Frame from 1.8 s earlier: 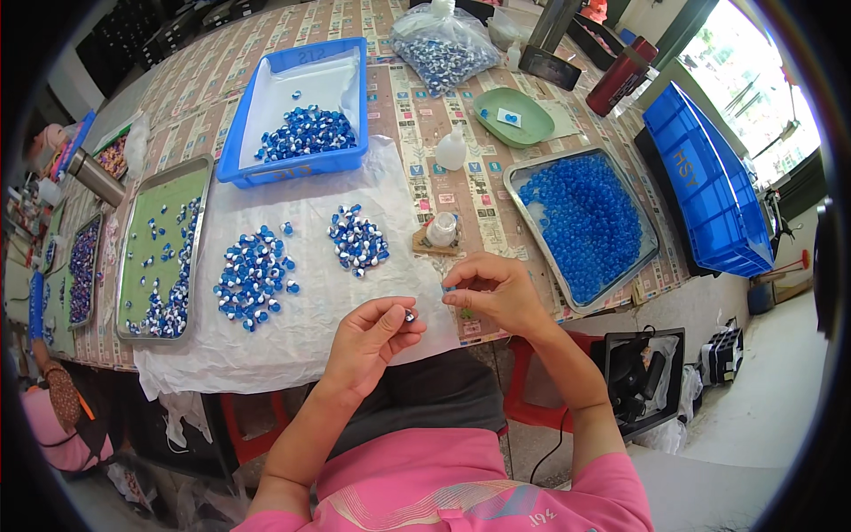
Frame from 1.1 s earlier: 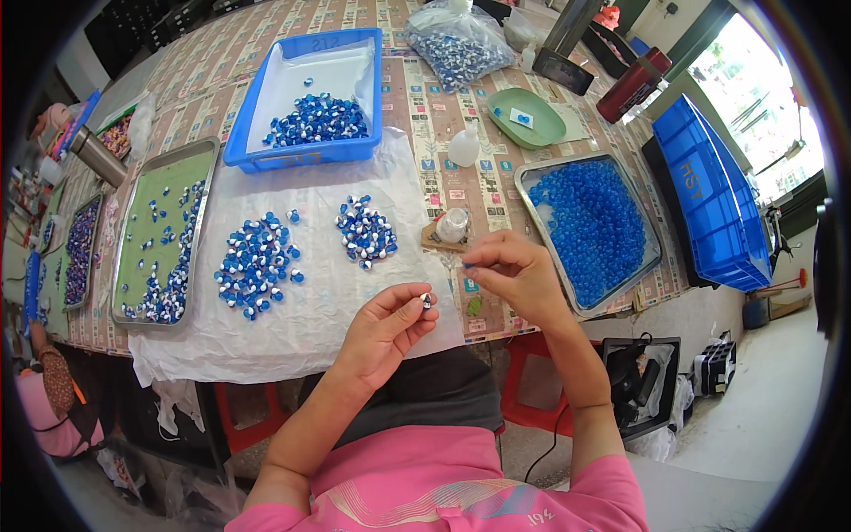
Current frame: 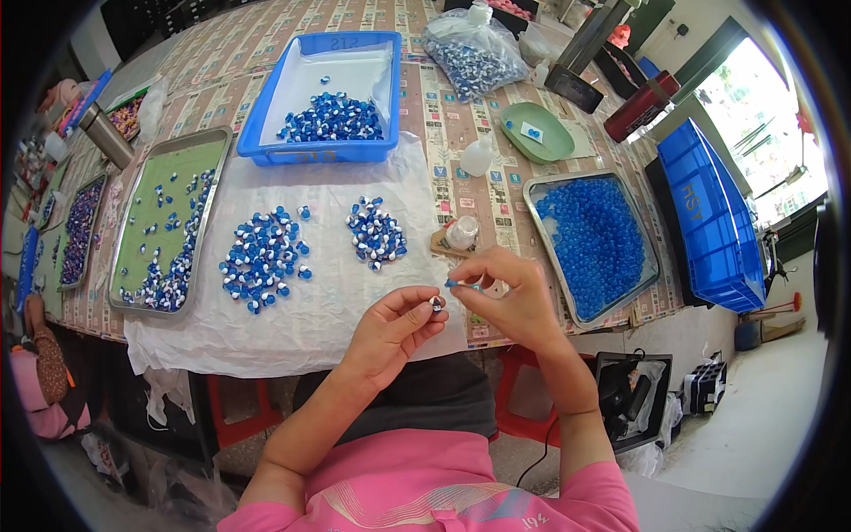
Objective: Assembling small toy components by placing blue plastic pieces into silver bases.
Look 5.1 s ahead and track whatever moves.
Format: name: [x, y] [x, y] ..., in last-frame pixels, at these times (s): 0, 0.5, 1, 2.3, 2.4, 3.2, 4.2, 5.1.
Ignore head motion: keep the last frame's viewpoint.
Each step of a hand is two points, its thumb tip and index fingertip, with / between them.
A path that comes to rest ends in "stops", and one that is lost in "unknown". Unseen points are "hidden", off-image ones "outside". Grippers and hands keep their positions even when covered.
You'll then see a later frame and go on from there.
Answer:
silver base with blue inset: [437, 303] [438, 307] [438, 312] [309, 280] stops
small blue plastic piece: [449, 283] [443, 305] [441, 311] [314, 280] stops
silver base with blue inset: hidden hidden hidden hidden hidden [464, 320] [444, 309] [443, 306]
small blue plastic piece: hidden hidden hidden hidden hidden [519, 283] [483, 224] [450, 305]
left hand: [424, 306]/[434, 292] [431, 308]/[440, 295] [437, 315]/[445, 304] [429, 286]/[433, 278] [429, 287]/[434, 279] [460, 327]/[463, 313] [434, 314]/[440, 297] [433, 309]/[440, 294]
right hand: [461, 287]/[459, 273] [454, 313]/[453, 297] [464, 320]/[461, 311] [595, 245]/[593, 239] [593, 246]/[591, 240] [518, 294]/[518, 275] [489, 232]/[487, 219] [463, 312]/[459, 300]

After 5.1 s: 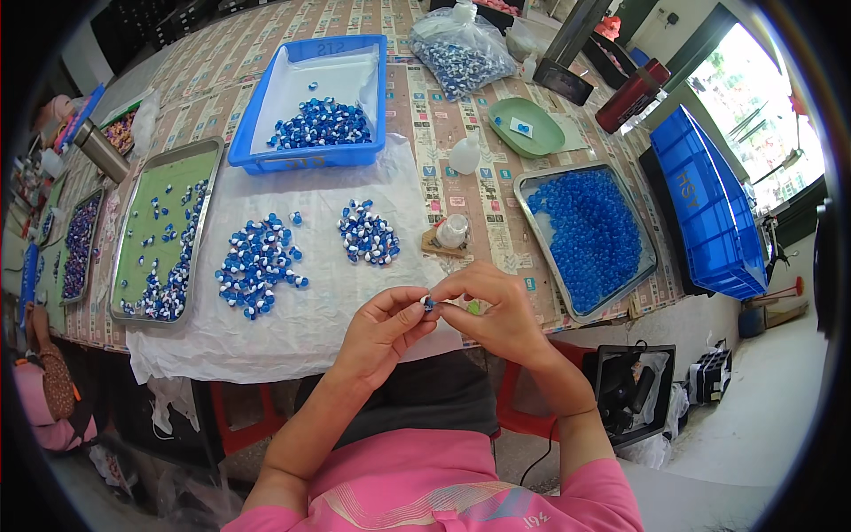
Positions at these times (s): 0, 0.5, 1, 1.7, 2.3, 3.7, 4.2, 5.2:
silver base with blue inset: [425, 303] [427, 307] [423, 309] [325, 280] hidden hidden hidden hidden
small blue plastic piece: [431, 302] [431, 307] [426, 309] [329, 278] hidden hidden hidden hidden
silver base with blue inset: hidden hidden hidden hidden hidden [434, 312] [425, 310] [410, 306]
small blue plastic piece: hidden hidden hidden hidden hidden [477, 283] [471, 260] [444, 246]
left hand: [416, 306]/[423, 291] [417, 309]/[425, 297] [409, 309]/[416, 296] [329, 284]/[332, 270] [352, 283]/[354, 272] [428, 319]/[431, 297] [419, 317]/[425, 298] [398, 307]/[407, 292]
right hand: [445, 308]/[439, 296] [446, 312]/[440, 305] [443, 316]/[437, 303] [593, 232]/[593, 223] [573, 227]/[569, 217] [480, 296]/[477, 278] [476, 271]/[471, 256] [454, 255]/[455, 247]

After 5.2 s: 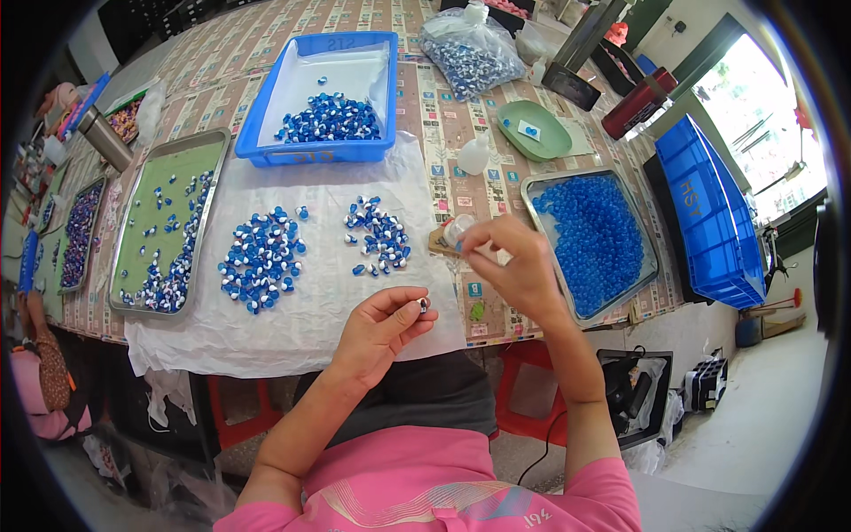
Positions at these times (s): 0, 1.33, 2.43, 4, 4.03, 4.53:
silver base with blue inset: [423, 305] [447, 315] hidden hidden hidden hidden
small blue plastic piece: [460, 246] [454, 317] hidden hidden hidden hidden
small blue plastic piece: hidden hidden hidden [455, 275] [452, 283] [442, 309]
left hand: [411, 306]/[421, 291] [437, 317]/[442, 305] [369, 292]/[375, 271] [431, 301]/[442, 291] [432, 301]/[443, 291] [432, 307]/[446, 297]
right hand: [470, 255]/[471, 247] [467, 324]/[463, 308] [577, 232]/[575, 221] [481, 276]/[480, 267] [479, 285]/[477, 276] [465, 314]/[465, 306]

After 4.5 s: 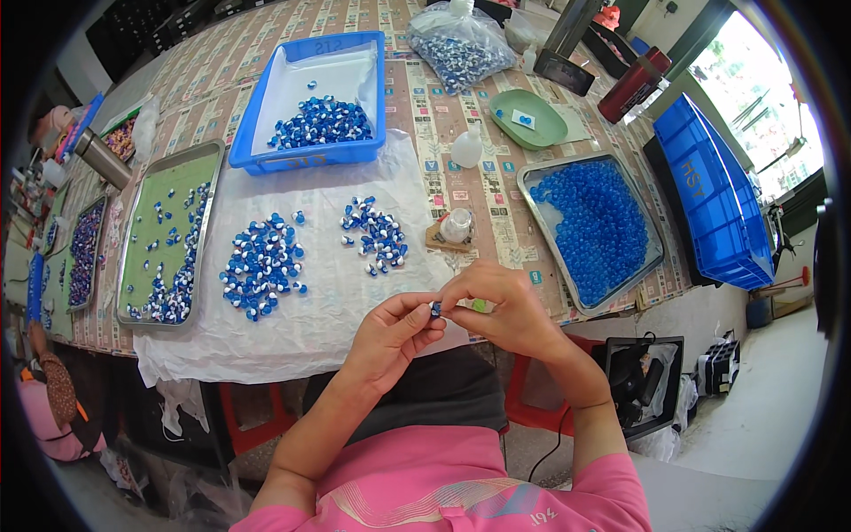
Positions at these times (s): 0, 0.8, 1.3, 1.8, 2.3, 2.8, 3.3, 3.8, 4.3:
silver base with blue inset: [433, 310] [438, 320] [431, 323] [316, 281] [310, 279] stops
small blue plastic piece: [437, 307] [442, 318] [434, 320] [320, 280] [314, 279] [307, 277] stops
silver base with blue inset: hidden hidden hidden hidden hidden hidden [395, 290] [408, 304] [407, 305]
small blue plastic piece: hidden hidden hidden hidden [564, 206] [538, 255] [502, 259] [481, 218] [453, 216]
left hand: [421, 307]/[435, 296] [423, 312]/[434, 308] [438, 314]/[448, 309] [337, 282]/[338, 273] [368, 275]/[366, 258] [397, 279]/[402, 264] [389, 293]/[396, 279] [398, 306]/[407, 290] [396, 307]/[405, 292]
right hand: [453, 312]/[452, 304] [458, 318]/[456, 312] [472, 321]/[468, 312] [576, 214]/[574, 204] [569, 214]/[567, 199] [540, 264]/[536, 248] [504, 271]/[502, 257] [487, 224]/[484, 213] [461, 219]/[454, 207]

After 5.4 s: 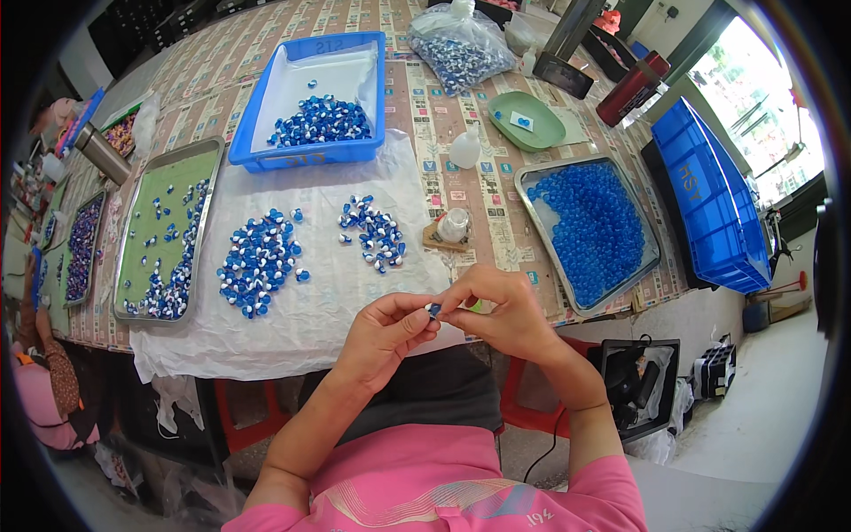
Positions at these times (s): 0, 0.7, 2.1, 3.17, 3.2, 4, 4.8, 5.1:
silver base with blue inset: [431, 310] [322, 270] hidden hidden hidden hidden hidden hidden
small blue plastic piece: [436, 309] [326, 270] hidden hidden hidden hidden hidden hidden
silver base with blue inset: hidden hidden [435, 325] [423, 305] [422, 304] [424, 300] [434, 307] [378, 286]
small blue plastic piece: hidden hidden [528, 252] [459, 218] [458, 217] [430, 300] [439, 308] [383, 287]
left hand: [420, 313]/[430, 298] [325, 277]/[324, 266] [439, 338]/[437, 312] [414, 308]/[422, 292] [413, 308]/[421, 292] [412, 304]/[422, 288] [425, 311]/[431, 299] [371, 293]/[373, 281]
right hand: [450, 316]/[449, 309] [499, 290]/[496, 271] [529, 261]/[528, 245] [467, 225]/[463, 212] [464, 222]/[462, 210] [442, 305]/[436, 291] [451, 315]/[449, 303] [528, 232]/[526, 216]

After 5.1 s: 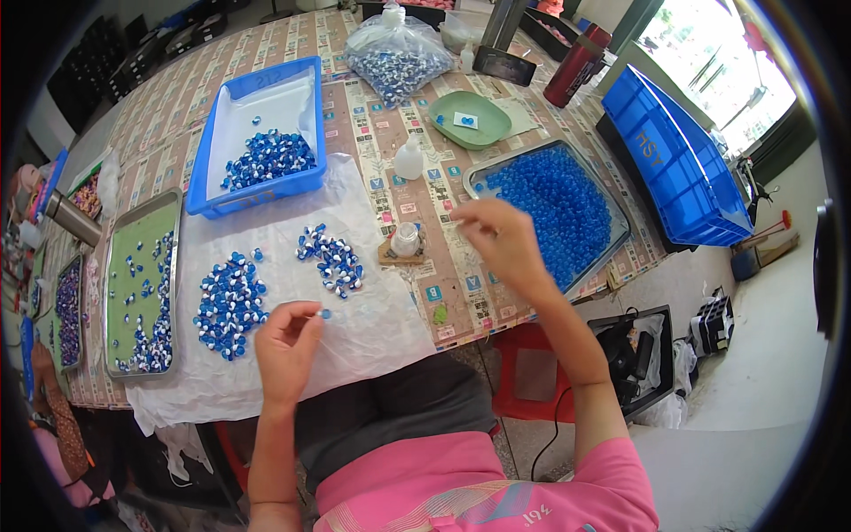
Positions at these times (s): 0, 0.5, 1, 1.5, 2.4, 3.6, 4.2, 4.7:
silver base with blue inset: hidden hidden hidden [315, 276] [346, 326] [368, 331] [385, 343] [282, 313]
small blue plastic piece: hidden hidden [472, 239] [445, 272] [404, 245] [366, 329] [387, 342] [287, 312]
left hand: [317, 321]/[317, 310] [275, 301]/[273, 286] [308, 255]/[315, 235] [316, 288]/[321, 265] [337, 333]/[346, 312] [355, 334]/[366, 318] [372, 342]/[382, 333] [280, 320]/[276, 308]
right hand: [462, 234]/[456, 219] [486, 193]/[480, 182] [476, 246]/[467, 233] [449, 282]/[440, 266] [412, 247]/[405, 235] [383, 332]/[376, 326] [401, 341]/[394, 331] [503, 190]/[502, 180]

